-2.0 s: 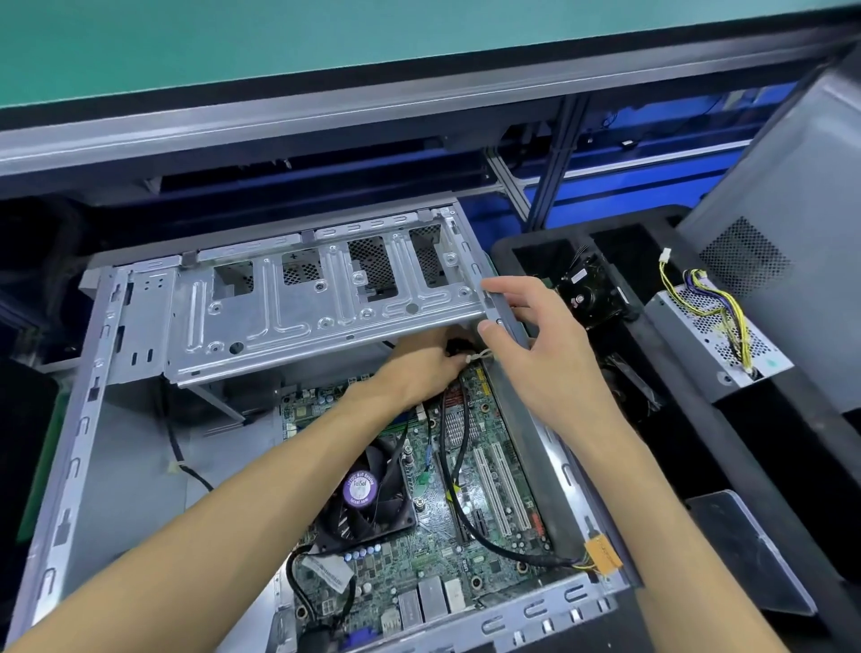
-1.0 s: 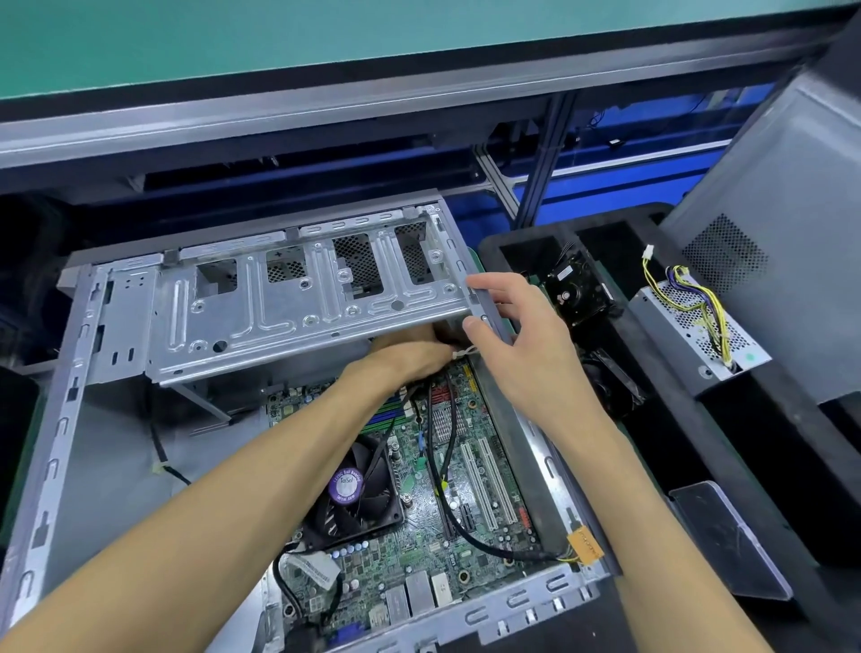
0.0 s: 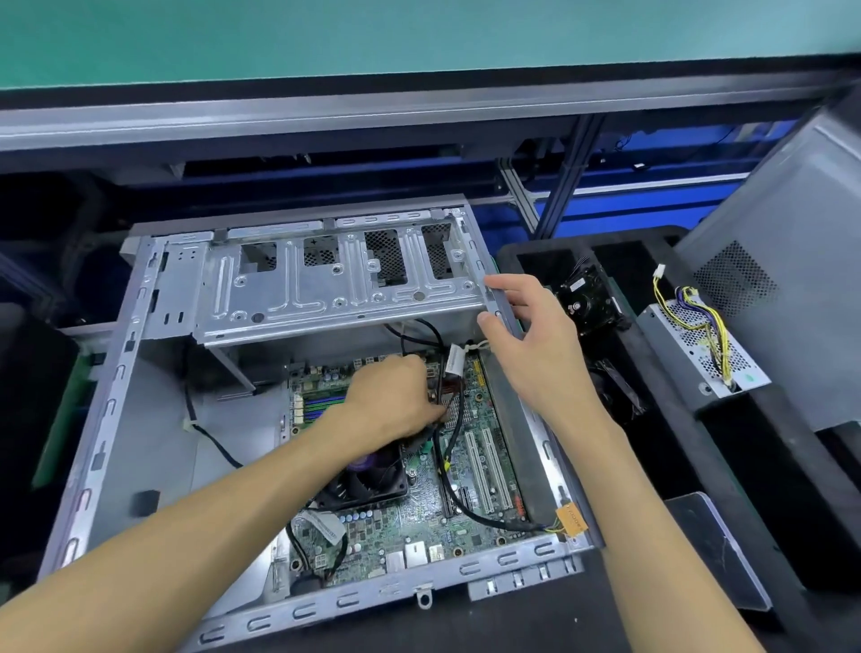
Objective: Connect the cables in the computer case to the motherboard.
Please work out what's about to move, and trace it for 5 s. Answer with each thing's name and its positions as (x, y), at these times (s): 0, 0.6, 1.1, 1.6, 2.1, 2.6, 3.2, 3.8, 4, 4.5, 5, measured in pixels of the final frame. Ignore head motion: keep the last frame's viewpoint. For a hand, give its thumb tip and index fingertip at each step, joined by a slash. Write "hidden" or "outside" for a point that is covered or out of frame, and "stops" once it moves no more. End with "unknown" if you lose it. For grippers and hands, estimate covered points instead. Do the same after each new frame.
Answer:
thin black cable with green connector: (402, 345) (347, 353) (297, 361) (288, 366) (286, 365) (283, 374) (280, 370) (298, 368) (290, 364) (301, 352) (304, 344)
left hand: (444, 404)/(413, 404) (318, 354)/(321, 379) (281, 379)/(293, 382) (292, 411)/(300, 378) (285, 394)/(298, 395) (257, 396)/(281, 398) (268, 388)/(286, 389) (243, 468)/(238, 484) (242, 465)/(235, 482) (237, 470)/(244, 486) (242, 444)/(290, 370)
right hand: (483, 313)/(487, 277) (409, 314)/(408, 332) (337, 378)/(343, 390) (302, 371)/(302, 389) (304, 388)/(320, 381) (283, 380)/(283, 355) (283, 377)/(277, 379) (296, 373)/(300, 373) (297, 370)/(297, 373) (349, 311)/(325, 326) (359, 328)/(336, 318)

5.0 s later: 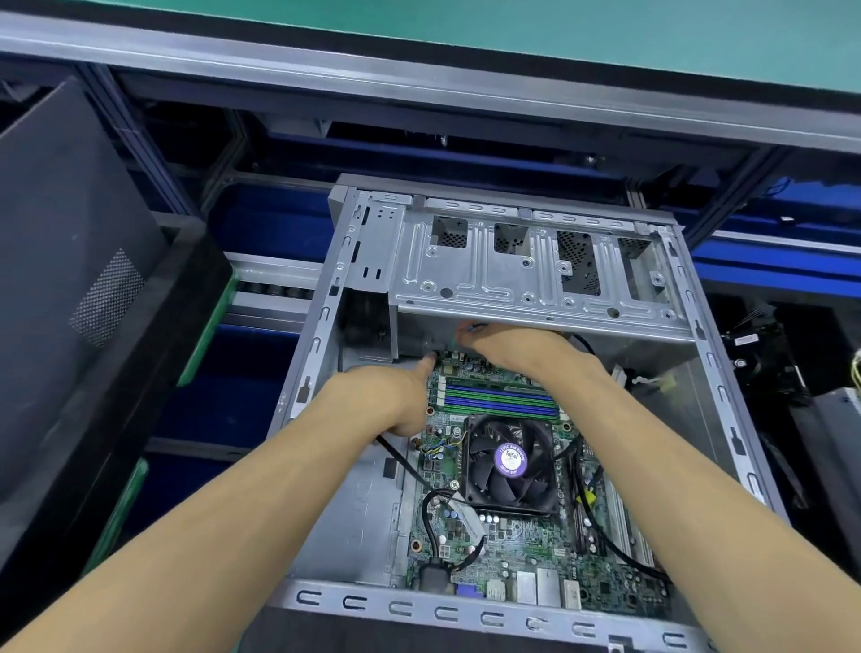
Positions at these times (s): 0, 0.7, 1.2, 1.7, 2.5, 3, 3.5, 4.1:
thin black cable with green connector: (478, 329) (472, 329) (460, 340) (457, 347) (458, 332) (454, 347) stops
left hand: (385, 407)/(435, 347) (387, 419)/(433, 364) (382, 419)/(434, 373) (393, 418)/(421, 395) (387, 421)/(411, 403) stops
right hand: (509, 324)/(493, 308) (496, 317)/(476, 308) (437, 350)/(444, 354) (432, 357)/(430, 357) (438, 338)/(436, 342) (433, 354)/(432, 356) stops

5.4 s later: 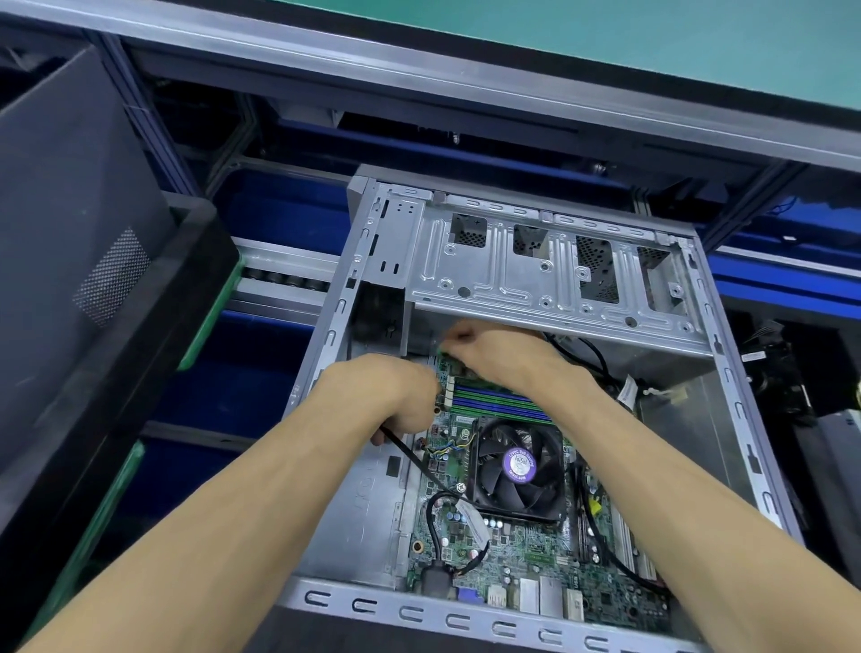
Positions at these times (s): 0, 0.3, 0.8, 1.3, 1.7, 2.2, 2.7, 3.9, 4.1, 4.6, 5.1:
black cable with orange connector: (589, 512) (589, 512) (589, 512) (589, 512) (589, 512) (589, 512) (589, 512) (589, 512) (597, 529) (560, 496) (518, 414)
thin black cable with green connector: (464, 337) (468, 345) (465, 350) (465, 353) (466, 354) (467, 352) (473, 342) (660, 403) stops
left hand: (397, 408)/(415, 396) (399, 408)/(414, 400) (403, 407)/(419, 398) (394, 410)/(411, 401) (392, 416)/(412, 401) (398, 414)/(416, 400) (400, 416)/(424, 394) (706, 561)/(705, 551) (762, 625)/(751, 613) (692, 601)/(688, 614) (607, 458)/(582, 489)
right hand: (452, 354)/(456, 367) (447, 349)/(448, 350) (444, 356)/(447, 363) (447, 357)/(444, 363) (451, 360)/(456, 372) (447, 360)/(446, 368) (449, 342)/(447, 344) (710, 344)/(674, 362) (731, 362)/(696, 376) (778, 363)/(733, 364) (775, 358)/(730, 360)

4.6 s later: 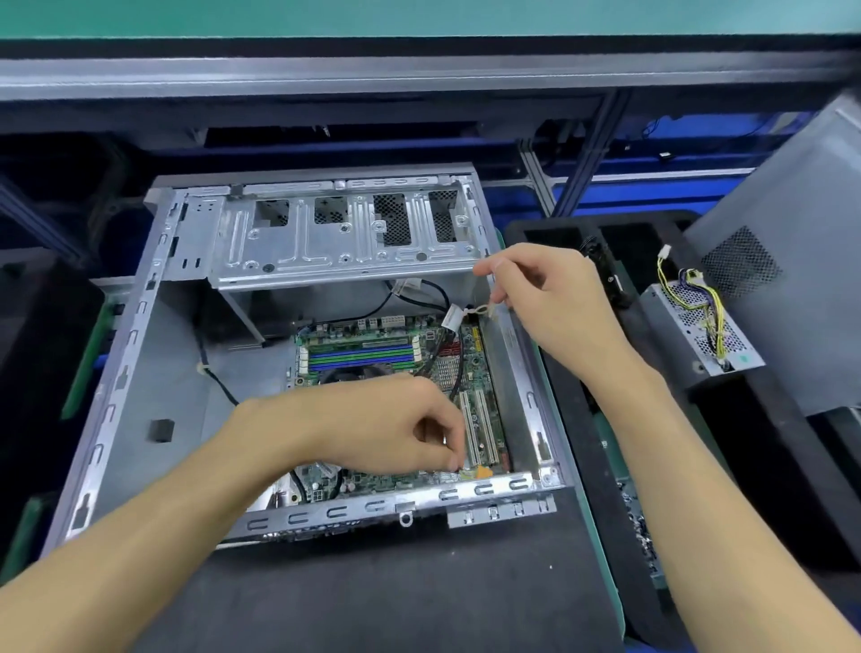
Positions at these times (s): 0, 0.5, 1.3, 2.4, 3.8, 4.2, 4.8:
black cable with orange connector: (430, 424) (368, 364) (429, 432) (437, 432) (413, 412) stops
black cable with yellow connector: (461, 364) (461, 364) (461, 364) (459, 364) (462, 293) (459, 297) (470, 294)
left hand: (465, 459)/(464, 470) (350, 366)/(342, 397) (413, 329)/(423, 327) (444, 373)/(439, 371) (434, 283)/(428, 313) (446, 320)/(457, 330) (466, 319)/(461, 320)
right hand: (503, 258)/(474, 269) (503, 256)/(476, 267) (490, 268)/(491, 241) (491, 267)/(487, 248) stops

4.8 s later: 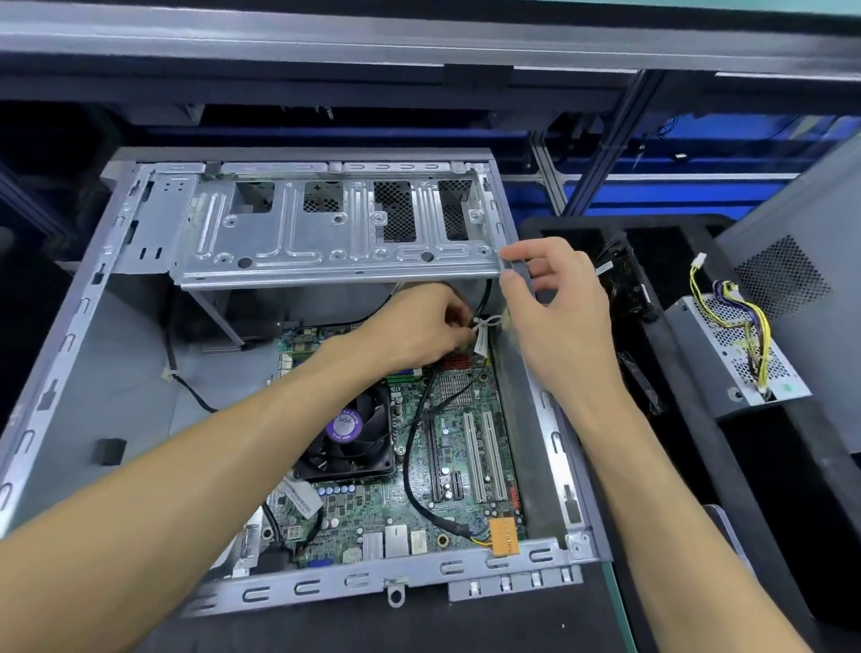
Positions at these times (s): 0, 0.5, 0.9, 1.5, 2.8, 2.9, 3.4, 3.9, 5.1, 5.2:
left hand: (475, 330)/(469, 330) (478, 328)/(476, 328) (484, 327)/(480, 323) (485, 332)/(486, 324) (466, 332)/(459, 333) (470, 333)/(454, 333) (478, 311)/(454, 323) (494, 308)/(490, 307) (492, 333)/(479, 327) (492, 333)/(482, 326)
right hand: (511, 271)/(505, 251) (510, 271)/(504, 252) (512, 271)/(505, 255) (511, 270)/(504, 254) (450, 356)/(447, 353) (436, 398)/(460, 413) (397, 435)/(425, 445) (398, 431)/(417, 447) (535, 277)/(510, 256) (537, 276)/(512, 256)

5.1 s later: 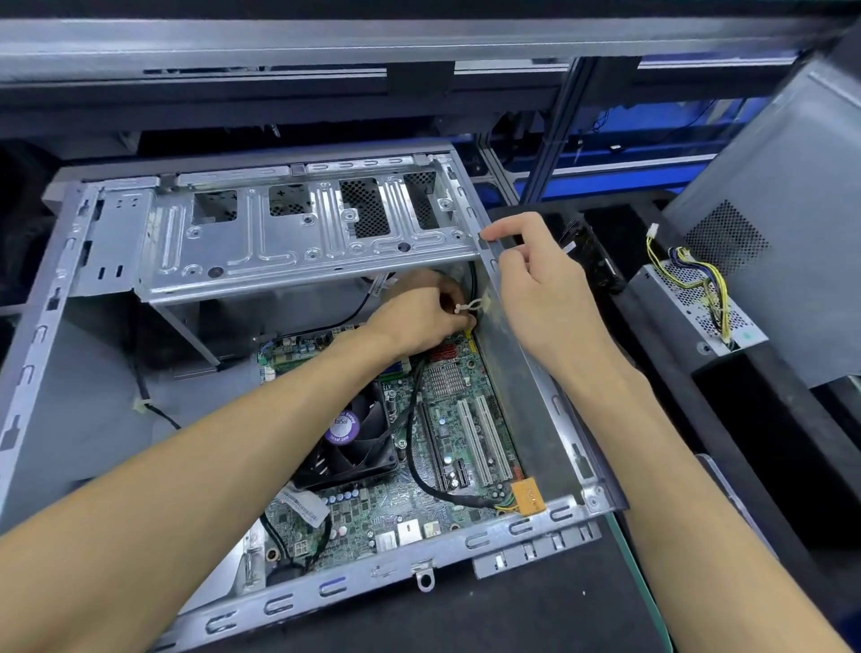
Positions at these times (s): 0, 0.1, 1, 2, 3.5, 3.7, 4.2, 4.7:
black cable with orange connector: (409, 431) (409, 431) (409, 431) (409, 431) (396, 389) (381, 387) (378, 371) (371, 370)
left hand: (474, 319)/(460, 315) (474, 319)/(463, 314) (479, 315)/(466, 310) (476, 321)/(463, 310) (463, 327)/(486, 312) (453, 321)/(463, 280) (416, 292)/(450, 259) (413, 285)/(436, 273)
right hand: (512, 253)/(486, 236) (514, 252)/(487, 236) (511, 254)/(487, 235) (507, 254)/(483, 233) (481, 262)/(473, 291) (476, 252)/(477, 274) (445, 249)/(420, 311) (435, 246)/(412, 295)

